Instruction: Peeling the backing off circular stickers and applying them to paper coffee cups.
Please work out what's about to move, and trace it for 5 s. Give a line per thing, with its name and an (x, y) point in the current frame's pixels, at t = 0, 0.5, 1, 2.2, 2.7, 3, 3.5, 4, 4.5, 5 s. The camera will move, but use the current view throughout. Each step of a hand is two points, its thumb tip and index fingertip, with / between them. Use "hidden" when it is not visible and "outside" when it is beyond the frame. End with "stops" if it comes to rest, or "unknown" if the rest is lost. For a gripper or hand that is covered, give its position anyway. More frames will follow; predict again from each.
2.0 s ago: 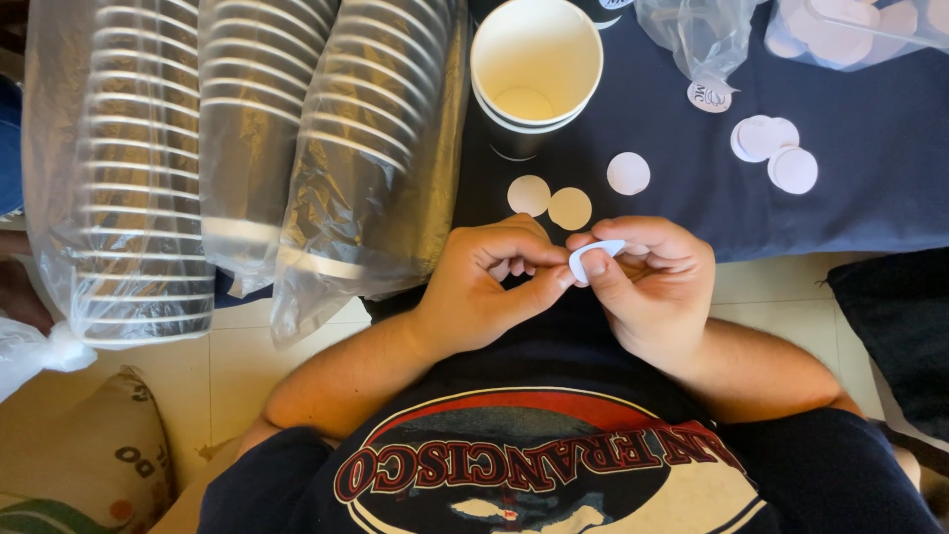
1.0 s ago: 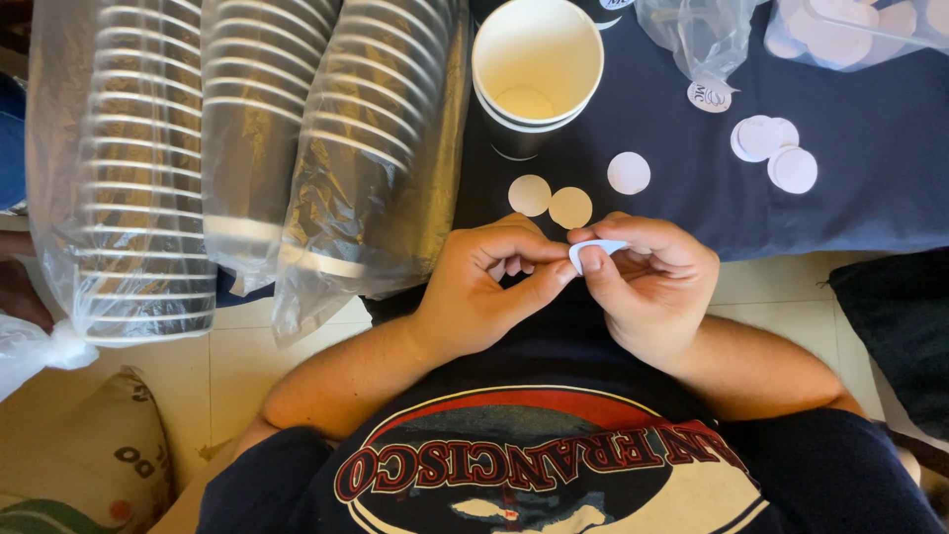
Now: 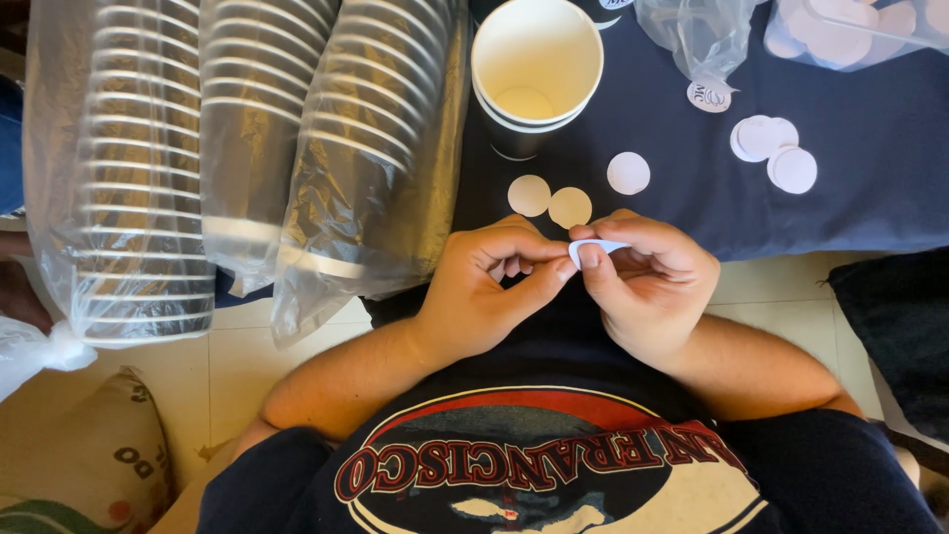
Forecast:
round white MC logo sticker: (595, 251) (586, 259) (585, 263) (582, 274) (606, 258) (596, 291) (594, 311) (592, 315) (581, 306) (583, 322)
left hand: (569, 272)/(574, 254) (568, 278)/(574, 260) (568, 281)/(571, 267) (572, 283)/(563, 278) (586, 278)/(583, 252) (572, 277)/(575, 276) (571, 317)/(575, 305) (559, 335)/(579, 317) (563, 303)/(583, 302) (554, 304)/(569, 318)
right hand: (577, 254)/(597, 230) (570, 259)/(593, 247) (570, 261)/(591, 251) (568, 267)/(589, 261) (601, 263)/(631, 260) (591, 298)/(628, 301) (597, 319)/(621, 331) (595, 317)/(614, 335) (588, 316)/(601, 335) (582, 329)/(600, 344)

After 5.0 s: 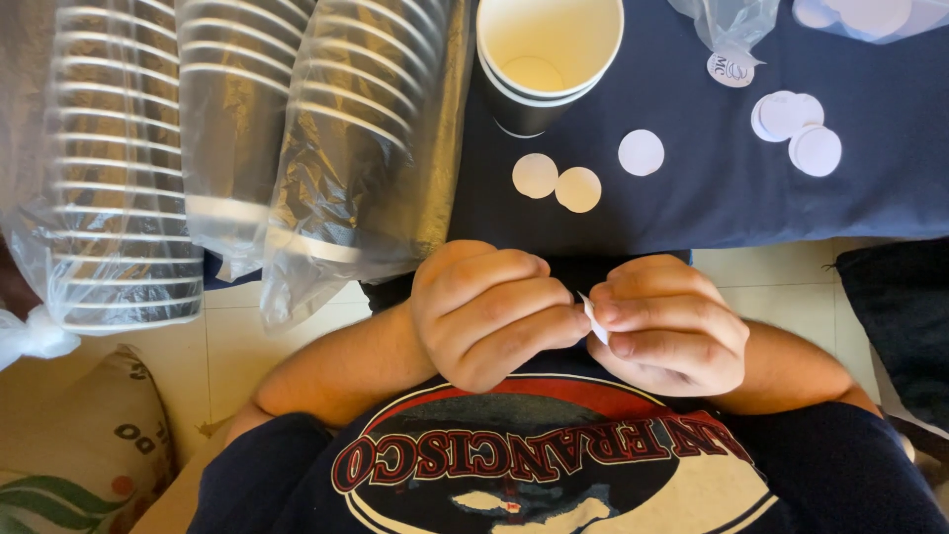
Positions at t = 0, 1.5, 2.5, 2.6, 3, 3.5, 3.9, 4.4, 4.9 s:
round white MC logo sticker: (595, 319) (576, 330) (582, 332) (582, 330) (587, 315) (570, 339) (568, 278) (713, 157) (685, 164)
left hand: (567, 305)/(580, 315) (557, 286)/(542, 329) (574, 309)/(570, 308) (574, 309)/(571, 304) (579, 298)/(572, 299) (569, 310)/(567, 308) (569, 262)/(561, 257) (547, 178)/(543, 179) (570, 143)/(454, 14)
right hand: (591, 324)/(610, 339) (594, 354)/(594, 358) (593, 349)/(596, 344) (594, 347)/(599, 342) (592, 342)/(598, 335) (598, 346)/(592, 343) (573, 284)/(582, 265) (744, 168)/(750, 165) (732, 153)/(719, 154)

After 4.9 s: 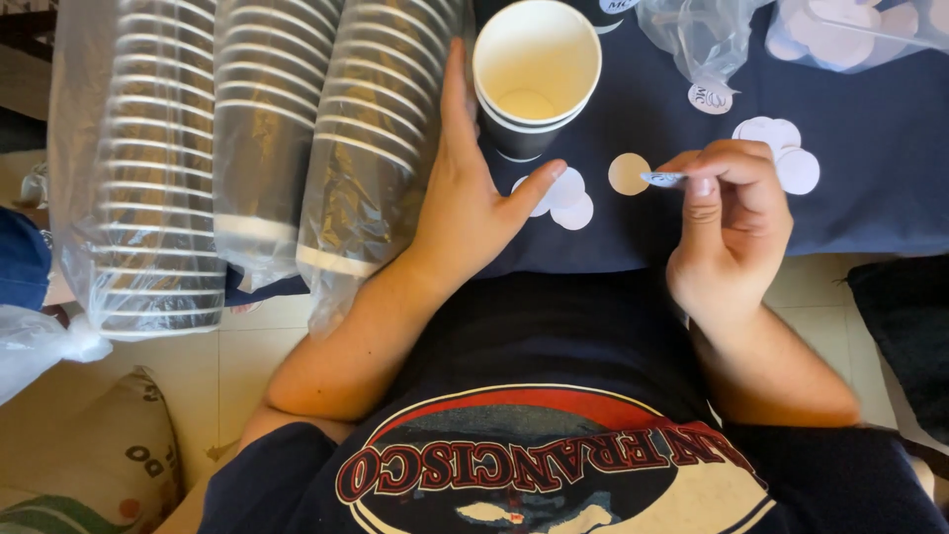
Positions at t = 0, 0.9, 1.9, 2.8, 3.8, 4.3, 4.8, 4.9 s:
round white MC logo sticker: (663, 179) (570, 191) (581, 201) (568, 280) (763, 87) hidden hidden hidden
black paper cup with white rim: (531, 102) (553, 157) (565, 166) (573, 225) (791, 6) hidden hidden hidden
black paper cup with white rim: (535, 70) (562, 97) (568, 111) (502, 215) (479, 172) (489, 137) (501, 120) (527, 78)
left hand: (559, 162)/(453, 53) (535, 190)/(526, 108) (550, 206)/(539, 125) (488, 283)/(497, 152) (491, 220)/(425, 129) (544, 151)/(500, 92) (536, 155)/(471, 75) (520, 142)/(477, 75)
right hand: (703, 169)/(693, 170) (592, 169)/(616, 133) (572, 207)/(600, 74) (545, 275)/(547, 143) (671, 69)/outside unknown

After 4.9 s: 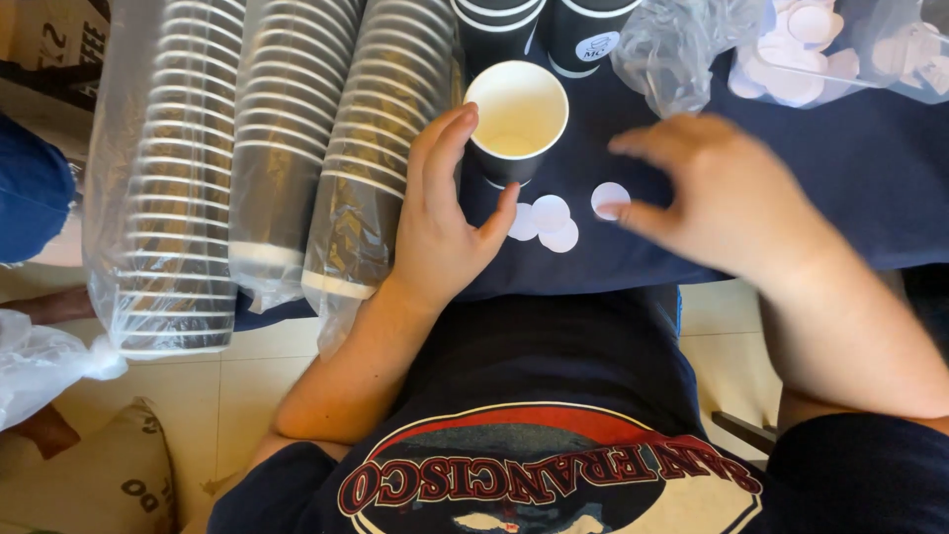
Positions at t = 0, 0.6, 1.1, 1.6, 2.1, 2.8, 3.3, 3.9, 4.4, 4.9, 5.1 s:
plain white paper disc: (609, 200) (594, 192) stops
round white MC logo sticker: (678, 134) (678, 134) (631, 166) (587, 196) (543, 229) (538, 239) (538, 245) (535, 248) (538, 249) (534, 260) (532, 257)
left hand: (510, 177)/(469, 120) (554, 253)/(562, 201) (565, 242)/(576, 198) (559, 237)/(554, 218) (532, 221)/(527, 217) (530, 227)/(525, 226) (524, 228)/(524, 233) (525, 238)/(524, 242) (528, 248)/(527, 248) stops
right hand: (608, 208)/(619, 133) (600, 197)/(580, 149) (674, 156)/(669, 138) (595, 202)/(592, 186) (543, 233)/(545, 225) (537, 246)/(546, 235) (537, 253)/(543, 240) (536, 265)/(545, 252) (543, 268)/(555, 252) (537, 273)/(553, 264) (537, 273)/(553, 266)

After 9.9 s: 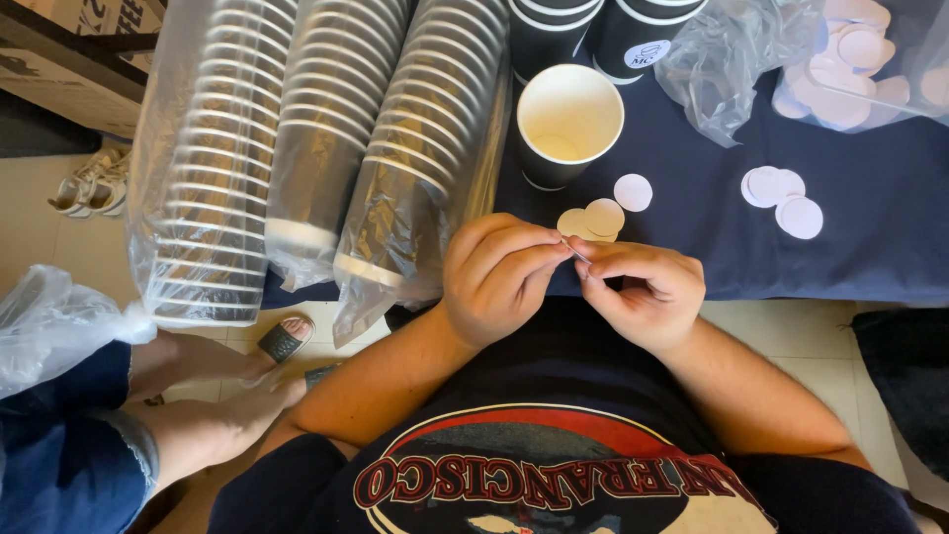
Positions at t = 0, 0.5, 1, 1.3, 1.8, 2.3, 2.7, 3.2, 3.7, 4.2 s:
round white MC logo sticker: (575, 251) (585, 248) (592, 239) (594, 243) (595, 242) (595, 245) stops
left hand: (565, 237)/(565, 246) (575, 244)/(568, 246) (568, 241)/(575, 239) (572, 249)/(579, 241) (573, 250)/(578, 245) (574, 252)/(581, 249) (572, 252)/(578, 252) (572, 251)/(578, 254) (569, 250)/(575, 255) (570, 258)/(577, 255)
right hand: (574, 271)/(592, 272) (585, 261)/(606, 259) (584, 242)/(593, 224) (586, 246)/(585, 214) (584, 246)/(583, 210) (583, 249)/(581, 213) (586, 249)/(582, 211) (584, 251)/(581, 216) stops

